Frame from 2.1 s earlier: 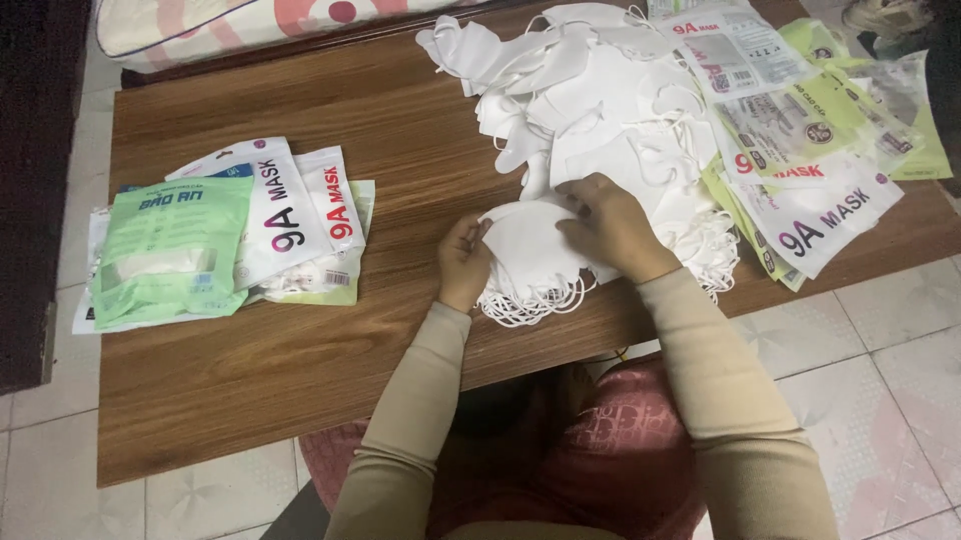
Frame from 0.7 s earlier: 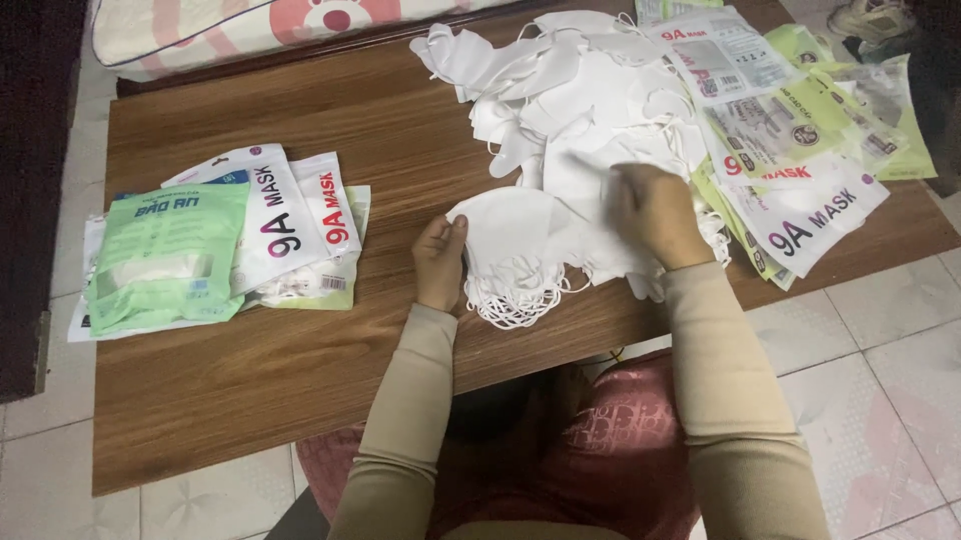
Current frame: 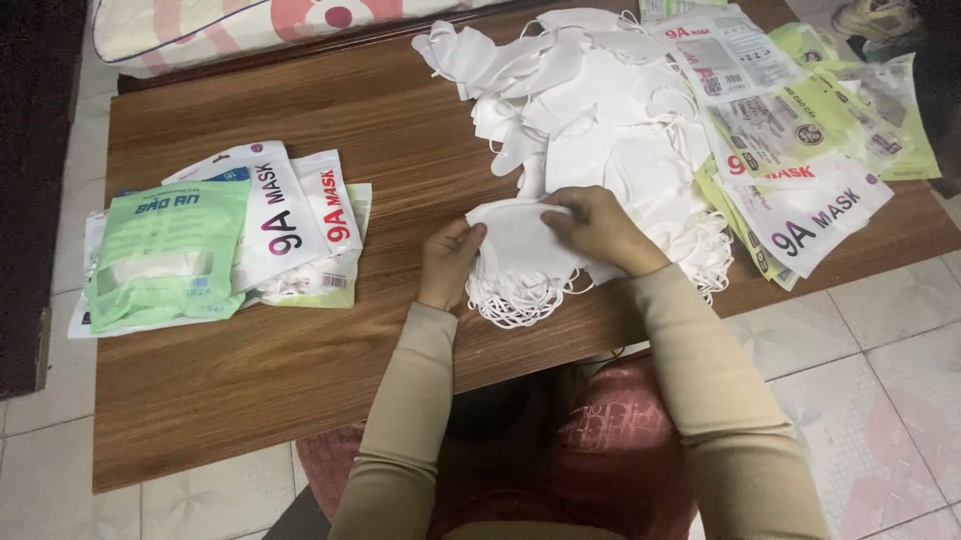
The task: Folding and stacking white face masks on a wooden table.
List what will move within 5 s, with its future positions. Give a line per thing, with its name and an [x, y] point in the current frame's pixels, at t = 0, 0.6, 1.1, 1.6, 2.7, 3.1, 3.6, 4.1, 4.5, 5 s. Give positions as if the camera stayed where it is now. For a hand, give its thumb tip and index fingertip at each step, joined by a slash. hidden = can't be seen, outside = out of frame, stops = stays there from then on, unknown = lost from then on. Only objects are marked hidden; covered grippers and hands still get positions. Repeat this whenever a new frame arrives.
stack of folded white masks: [510, 240] [484, 208] [502, 223] [500, 225] [452, 202] [440, 202] [461, 210] [478, 220] [434, 203] [429, 201]
white face mask: [521, 239] [487, 208] hidden hidden hidden hidden hidden hidden hidden hidden
white face mask: [583, 158] [583, 161] [595, 181] [580, 233] [454, 202] hidden hidden hidden hidden hidden
white face mask: hidden hidden hidden hidden hidden [531, 240] [567, 200] [492, 217] [437, 202] hidden
left hand: [481, 228]/[486, 220] [441, 215]/[445, 204] [467, 222]/[472, 215] [469, 221]/[472, 218] [412, 214]/[417, 197] [408, 212]/[414, 196] [419, 212]/[420, 200] [442, 216]/[444, 208] [397, 211]/[398, 199] [396, 212]/[400, 198]
right hand: [549, 224]/[542, 216] [578, 203]/[577, 173] [638, 144]/[630, 142] [599, 191]/[584, 182] [555, 204]/[561, 186] [545, 246]/[554, 201] [595, 178]/[601, 163] [526, 197]/[529, 194] [520, 210]/[522, 182] [534, 226]/[529, 213]

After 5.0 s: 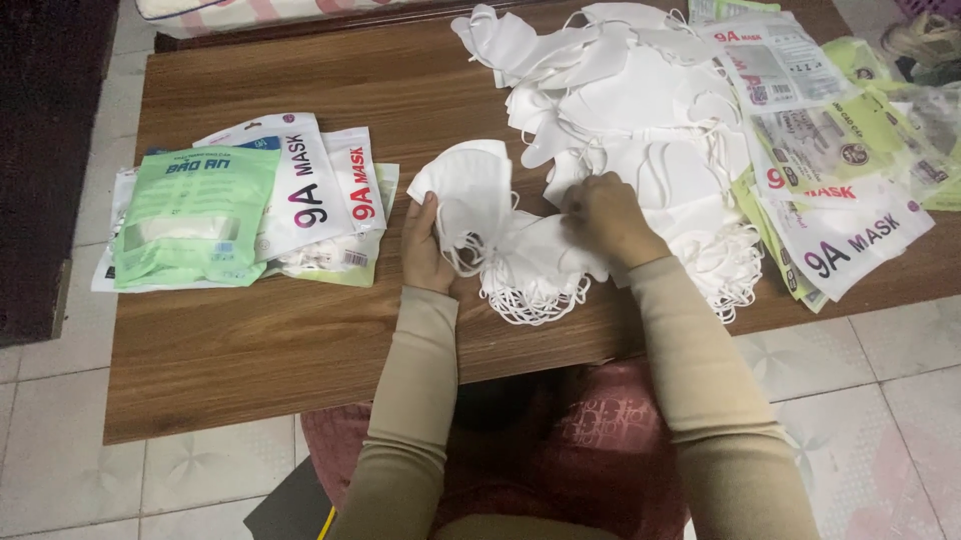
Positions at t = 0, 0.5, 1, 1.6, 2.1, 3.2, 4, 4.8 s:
stack of folded white masks: [464, 189] [489, 200] [508, 216] [455, 184] [457, 187] [447, 222] [446, 235] [486, 252]
white face mask: [544, 245] [567, 241] [524, 221] [458, 185] hidden hidden hidden hidden
white face mask: hidden hidden hidden hidden [536, 243] [530, 246] [548, 220] [495, 256]
left hand: [430, 197]/[435, 183] [462, 200]/[461, 186] [493, 214]/[489, 198] [422, 195]/[427, 182] [423, 193]/[424, 178] [420, 231]/[422, 213] [416, 243]/[414, 223] [471, 253]/[467, 239]
right hand: [568, 224]/[564, 211] [589, 212]/[584, 202] [552, 200]/[550, 195] [536, 254]/[540, 221] [557, 235]/[556, 215] [547, 232]/[550, 206] [582, 195]/[574, 181] [519, 245]/[517, 240]

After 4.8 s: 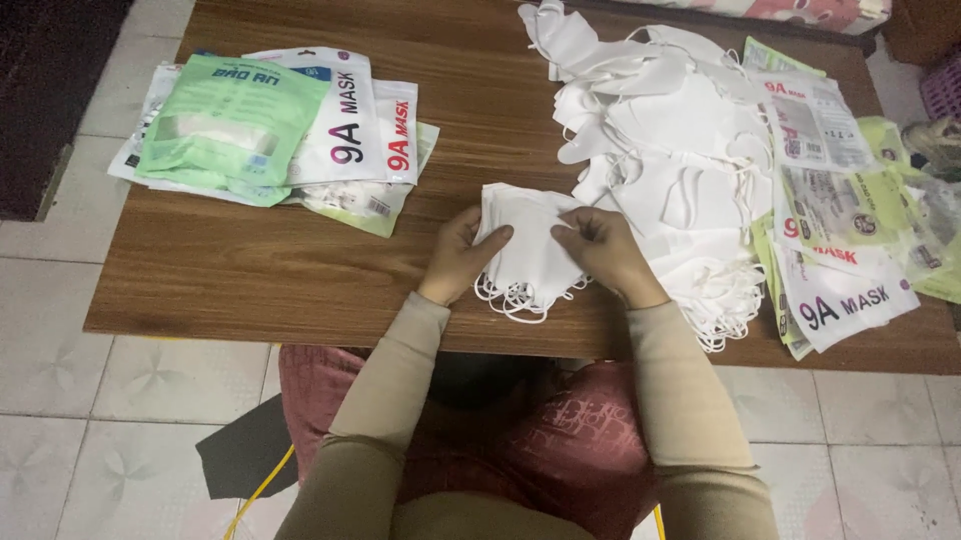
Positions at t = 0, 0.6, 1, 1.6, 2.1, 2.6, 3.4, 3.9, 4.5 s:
stack of folded white masks: [524, 234] [499, 191] [507, 199] [519, 210] [476, 173] [489, 185] [526, 218] stops
bundle of white masks with ear loops: [565, 261] [565, 261] [565, 261] [565, 261] [552, 253] [590, 233] [613, 234] stops
white face mask: [532, 240] [501, 194] hidden hidden hidden hidden hidden hidden hidden
white face mask: hidden [563, 228] [629, 194] [528, 221] [478, 176] hidden hidden hidden hidden
white face mask: hidden hidden hidden hidden hidden hidden [619, 212] [541, 227] [533, 219]
left hand: [510, 231]/[507, 217] [468, 190]/[466, 174] [486, 194]/[484, 182] [509, 209]/[500, 194] [449, 179]/[453, 165] [465, 186]/[465, 169] [507, 213]/[506, 182] [516, 213]/[515, 211] [516, 218]/[518, 206]
right hand: [558, 234]/[556, 229] [586, 225]/[590, 197] [673, 184]/[679, 175] [554, 211]/[558, 202] [547, 257]/[559, 203] [597, 237]/[616, 186] [656, 183]/[660, 180] [563, 221]/[569, 212] [622, 227]/[646, 197]

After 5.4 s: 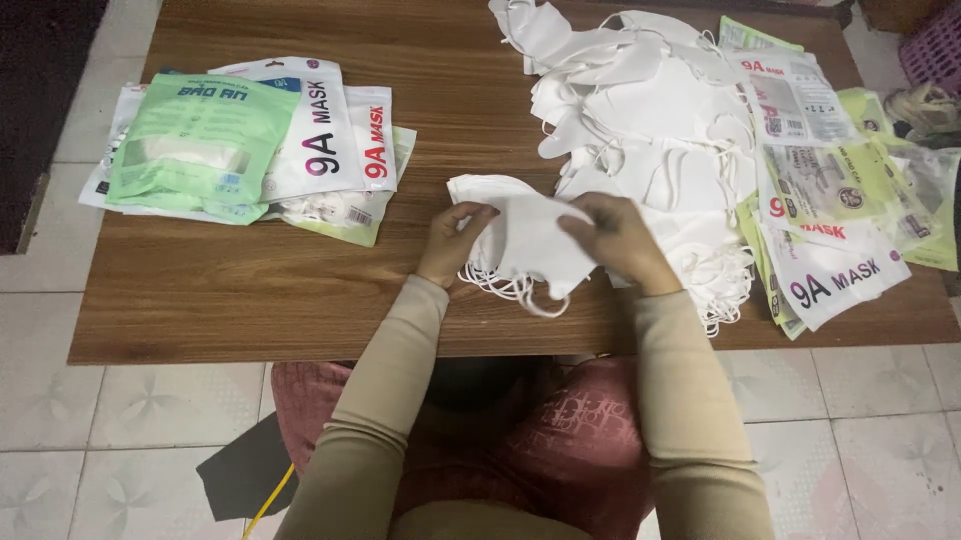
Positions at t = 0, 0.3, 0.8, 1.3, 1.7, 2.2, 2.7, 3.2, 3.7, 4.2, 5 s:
white face mask: [544, 241] [518, 241] [516, 231] hidden hidden hidden hidden hidden hidden hidden hidden
white face mask: hidden hidden [592, 212] [579, 209] [524, 236] [513, 232] [509, 227] hidden hidden hidden hidden
white face mask: hidden hidden hidden hidden hidden hidden [592, 218] [592, 215] [597, 214] [578, 216] [515, 240]
left hand: [490, 210]/[494, 209] [500, 220]/[496, 215] [493, 215]/[489, 210] [475, 204]/[473, 196] [478, 209]/[485, 203] [479, 205]/[491, 211] [467, 200]/[478, 201] [471, 202]/[479, 203] [475, 203]/[482, 205] [478, 201]/[484, 204] [488, 212]/[489, 211]
right hand: [563, 227]/[562, 221] [532, 227]/[532, 220] [623, 207]/[624, 187] [599, 198]/[599, 187] [543, 217]/[543, 207] [541, 222]/[545, 212] [620, 212]/[617, 192] [622, 215]/[625, 193] [625, 211]/[626, 193] [598, 192]/[599, 185] [528, 216]/[529, 207]

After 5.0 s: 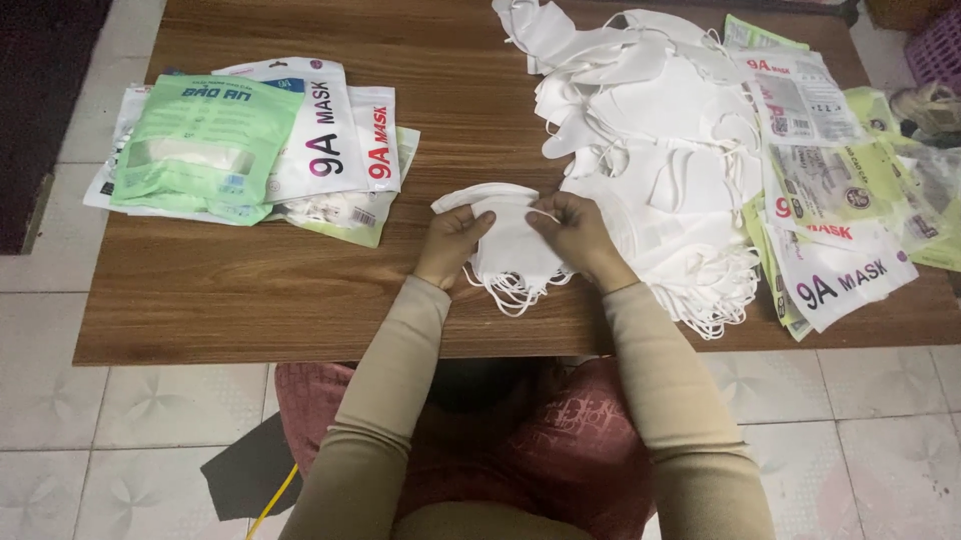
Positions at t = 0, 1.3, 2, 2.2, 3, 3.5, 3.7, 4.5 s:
white face mask: hidden [607, 192] [522, 243] [523, 240] hidden hidden hidden hidden
white face mask: hidden hidden hidden hidden [598, 215] [574, 221] [574, 221] [527, 251]
left hand: [490, 214]/[491, 213] [491, 215]/[492, 214] [495, 219]/[497, 219] [494, 218]/[497, 217] [500, 220]/[485, 180] [488, 204]/[499, 206] stops
right hand: [530, 218]/[531, 210] [646, 182]/[653, 175] [538, 226]/[544, 213] [592, 216]/[596, 194] [614, 208]/[624, 198] [597, 198]/[602, 194] [593, 197]/[597, 191] [540, 222]/[541, 209]

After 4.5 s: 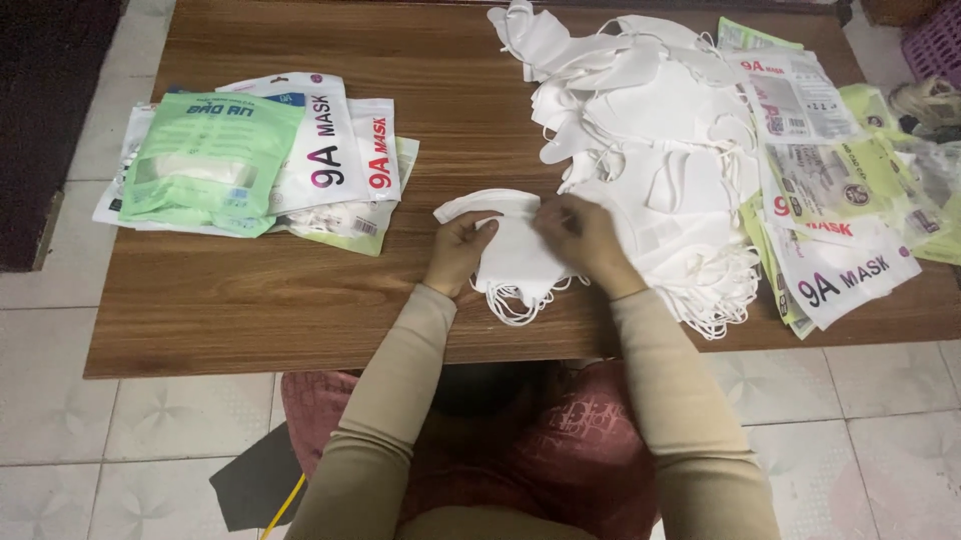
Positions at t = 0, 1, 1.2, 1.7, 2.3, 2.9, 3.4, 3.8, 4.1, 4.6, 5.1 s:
white face mask: hidden [577, 224] [532, 245] [525, 246] hidden hidden hidden hidden hidden hidden hidden
white face mask: hidden hidden hidden [595, 223] [594, 223] [606, 203] [524, 248] [527, 250] hidden hidden hidden
white face mask: hidden hidden hidden hidden hidden hidden hidden [597, 222] [613, 205] [531, 252] [535, 253]
left hand: [494, 224]/[496, 216] [493, 218]/[493, 224] [486, 214]/[494, 223] [495, 223]/[495, 227] [498, 224]/[496, 225] [503, 223]/[504, 217] [504, 226]/[502, 230] stops
right hand: [536, 226]/[536, 213] [604, 204]/[605, 201] [555, 226]/[557, 221] [616, 229]/[620, 206] [615, 221]/[611, 217] [635, 187]/[644, 171] [549, 232]/[552, 212] [620, 226]/[621, 205] [641, 186]/[648, 179] [556, 235]/[557, 225] [616, 234]/[628, 217]

